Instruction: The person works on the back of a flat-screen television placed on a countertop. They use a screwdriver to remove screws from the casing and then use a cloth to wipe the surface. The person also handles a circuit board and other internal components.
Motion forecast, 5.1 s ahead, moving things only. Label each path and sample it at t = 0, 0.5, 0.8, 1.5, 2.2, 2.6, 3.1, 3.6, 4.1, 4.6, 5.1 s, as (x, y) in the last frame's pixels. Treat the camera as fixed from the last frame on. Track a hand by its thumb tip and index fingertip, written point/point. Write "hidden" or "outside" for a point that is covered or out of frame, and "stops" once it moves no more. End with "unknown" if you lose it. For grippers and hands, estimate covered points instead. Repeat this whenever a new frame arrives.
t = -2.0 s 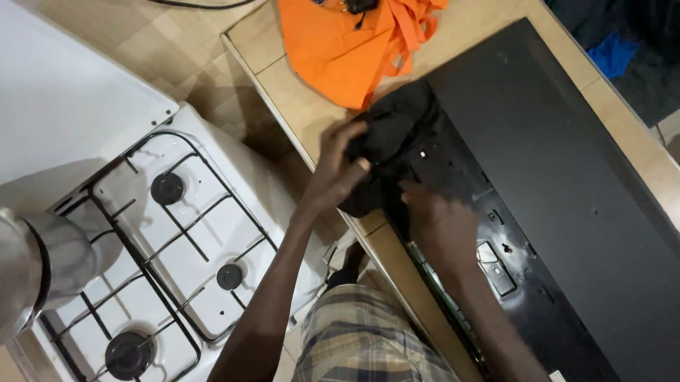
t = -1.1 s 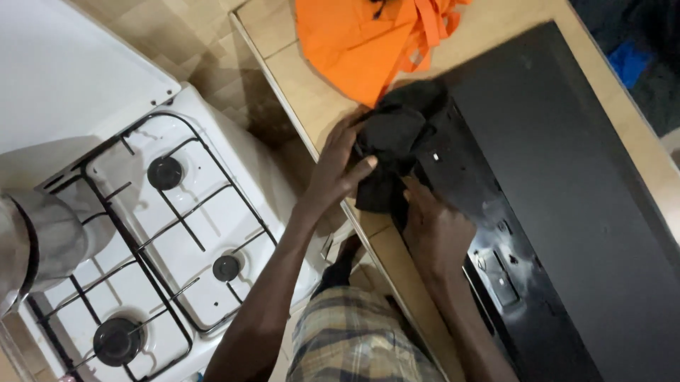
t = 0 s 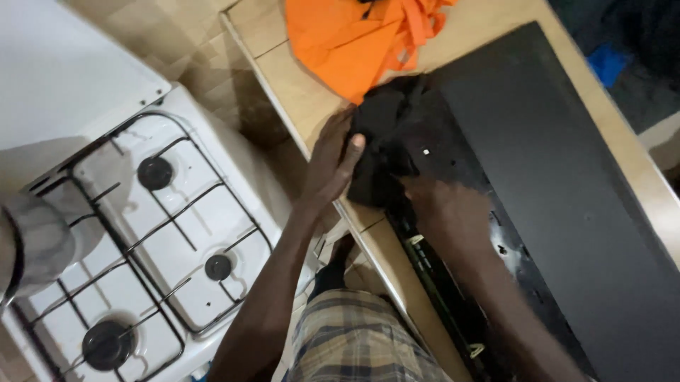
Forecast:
black cloth: (385, 138) (396, 167) (400, 181) (408, 188) (424, 203) (432, 236) (474, 288) outside outside outside outside
flathead screwdriver: (407, 192) (432, 230) (441, 254) (503, 310) (466, 287) (519, 370) outside outside outside outside outside
left hand: (361, 140)/(359, 117) (374, 144)/(359, 119) (377, 144)/(365, 122) (375, 146)/(365, 122) (373, 143)/(367, 122) (386, 153)/(370, 123) (454, 291)/(478, 263) outside/(604, 373) (496, 372)/(548, 352) outside outside
right hand: (412, 197)/(415, 197) (449, 257)/(435, 244) (468, 270)/(441, 251) (543, 355)/(518, 323) (489, 322)/(477, 300) outside/(521, 373) outside outside outside outside outside

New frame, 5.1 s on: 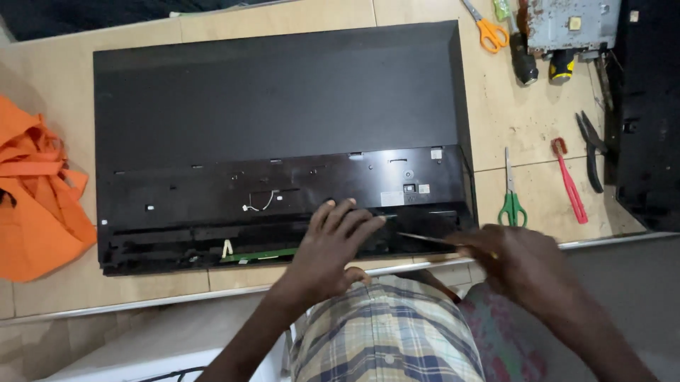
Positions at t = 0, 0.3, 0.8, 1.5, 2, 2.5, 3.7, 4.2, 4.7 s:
black cloth: (391, 231) (401, 227) (427, 217) (460, 226) (484, 227) (452, 224) outside outside hidden
flathead screwdriver: (442, 242) (446, 243) (491, 224) (493, 244) (536, 253) (474, 242) hidden hidden hidden
long green circuit board: (274, 254) (274, 254) (274, 254) (274, 254) (274, 254) (274, 254) (274, 254) (274, 254) (303, 252)
left hand: (370, 274)/(384, 218) (385, 269)/(396, 225) (395, 267)/(410, 223) (428, 265)/(441, 223) (437, 264)/(451, 228) (413, 216)/(413, 213) (638, 235)/(648, 212) (360, 220)/(362, 199) (276, 252)/(273, 245)
right hand: (470, 250)/(452, 238) (477, 263)/(452, 243) (521, 241)/(502, 226) (524, 257)/(505, 247) (552, 257)/(534, 248) (489, 245)/(473, 241) (652, 248)/(646, 256) unknown

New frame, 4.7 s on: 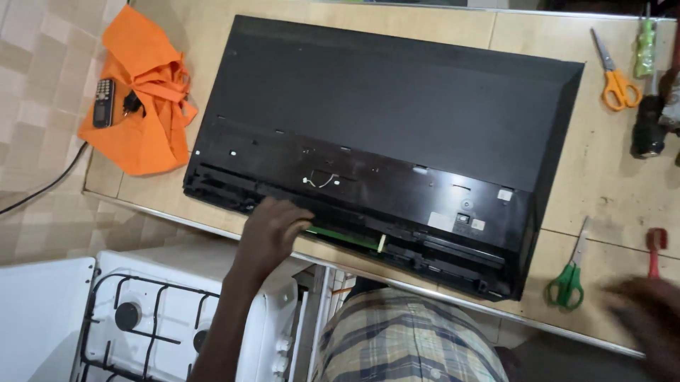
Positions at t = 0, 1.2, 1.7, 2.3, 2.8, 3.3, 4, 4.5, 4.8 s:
flathead screwdriver: hidden (359, 227) (362, 219) (405, 222) (387, 229) (386, 232) (389, 221) (391, 222) (396, 221)
long green circuit board: (335, 235) (326, 228) (320, 221) (331, 225) (330, 224) (324, 225) (318, 220) stops
left hand: (309, 223)/(310, 217) (295, 214)/(287, 215) (259, 209)/(259, 201) (268, 205)/(268, 208) (267, 205)/(266, 207) (338, 239)/(342, 227) (372, 221)/(370, 223) (366, 229)/(370, 221) (369, 225)/(368, 221)

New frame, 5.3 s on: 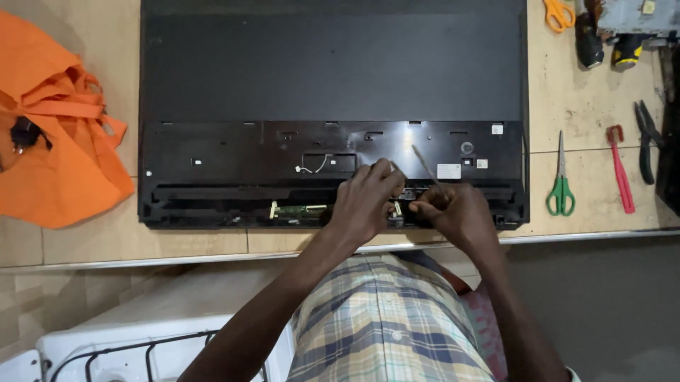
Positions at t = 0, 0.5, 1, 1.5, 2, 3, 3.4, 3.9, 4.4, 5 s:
flathead screwdriver: (432, 176) (433, 179) (433, 185) (428, 183) (367, 197) (367, 188) (371, 184) (334, 192) (422, 175) (402, 191)
long green circuit board: (325, 212) (331, 212) (333, 215) (322, 215) (316, 218) (316, 215) (315, 216) (309, 215) (338, 214) (335, 212)
left hand: (394, 202)/(395, 192) (394, 201)/(395, 191) (397, 201)/(398, 189) (398, 212)/(385, 196) (271, 222)/(259, 214) (269, 213)/(262, 225) (272, 213)/(262, 226) (266, 212)/(265, 223) (274, 217)/(268, 226) (271, 211)/(268, 216)
right hand: (414, 206)/(415, 208) (421, 209)/(419, 208) (422, 212)/(423, 210) (421, 212)/(423, 209) (367, 221)/(364, 210) (361, 213)/(377, 211) (359, 212)/(378, 219) (329, 216)/(344, 208) (404, 213)/(415, 201) (398, 213)/(409, 211)

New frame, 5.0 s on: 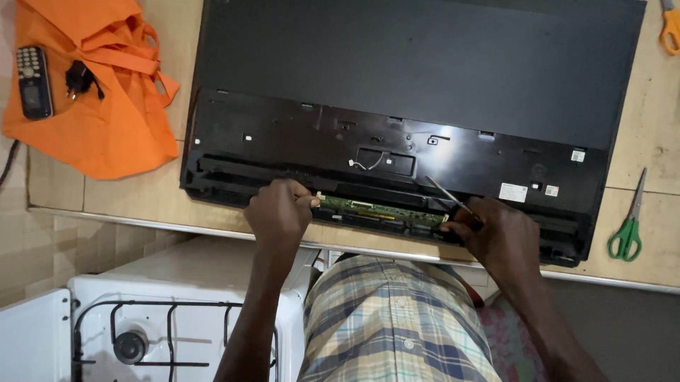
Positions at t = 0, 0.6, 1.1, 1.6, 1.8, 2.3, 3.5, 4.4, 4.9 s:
flathead screwdriver: (457, 201) (440, 208) (460, 201) (452, 209) (451, 211) (449, 218) (446, 225) (437, 225) (439, 210)
right hand: (448, 224)/(461, 223) (450, 227)/(452, 221) (450, 232)/(453, 223) (451, 227)/(459, 224) (450, 227)/(460, 225) (450, 230)/(456, 229) (462, 236)/(451, 227) (457, 237)/(441, 225) (440, 234)/(447, 225)

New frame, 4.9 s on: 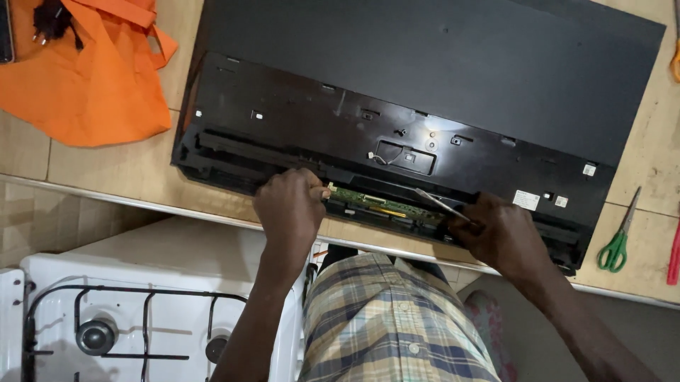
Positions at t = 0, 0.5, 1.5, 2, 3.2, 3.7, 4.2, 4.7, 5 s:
flathead screwdriver: (453, 210) (451, 207) (448, 210) (439, 209) (451, 200) (459, 198) (462, 199) (508, 203) (534, 208)
long green circuit board: (388, 206) (384, 207) (388, 207) (385, 207) (387, 207) (390, 208) (394, 208) (404, 211) (411, 211)
left hand: (326, 192)/(315, 200) (313, 196)/(318, 196) (319, 190)/(318, 196) (322, 195)/(307, 197) (305, 191)/(306, 189) (323, 187)/(313, 200) (328, 189)/(317, 199) (403, 231)/(392, 214) (406, 227)/(393, 207)
right hand: (453, 234)/(459, 226) (456, 226)/(465, 230) (459, 230)/(458, 225) (459, 240)/(448, 220) (459, 227)/(472, 238) (461, 223)/(471, 228) (466, 227)/(475, 230) (493, 229)/(519, 237) (516, 232)/(541, 240)

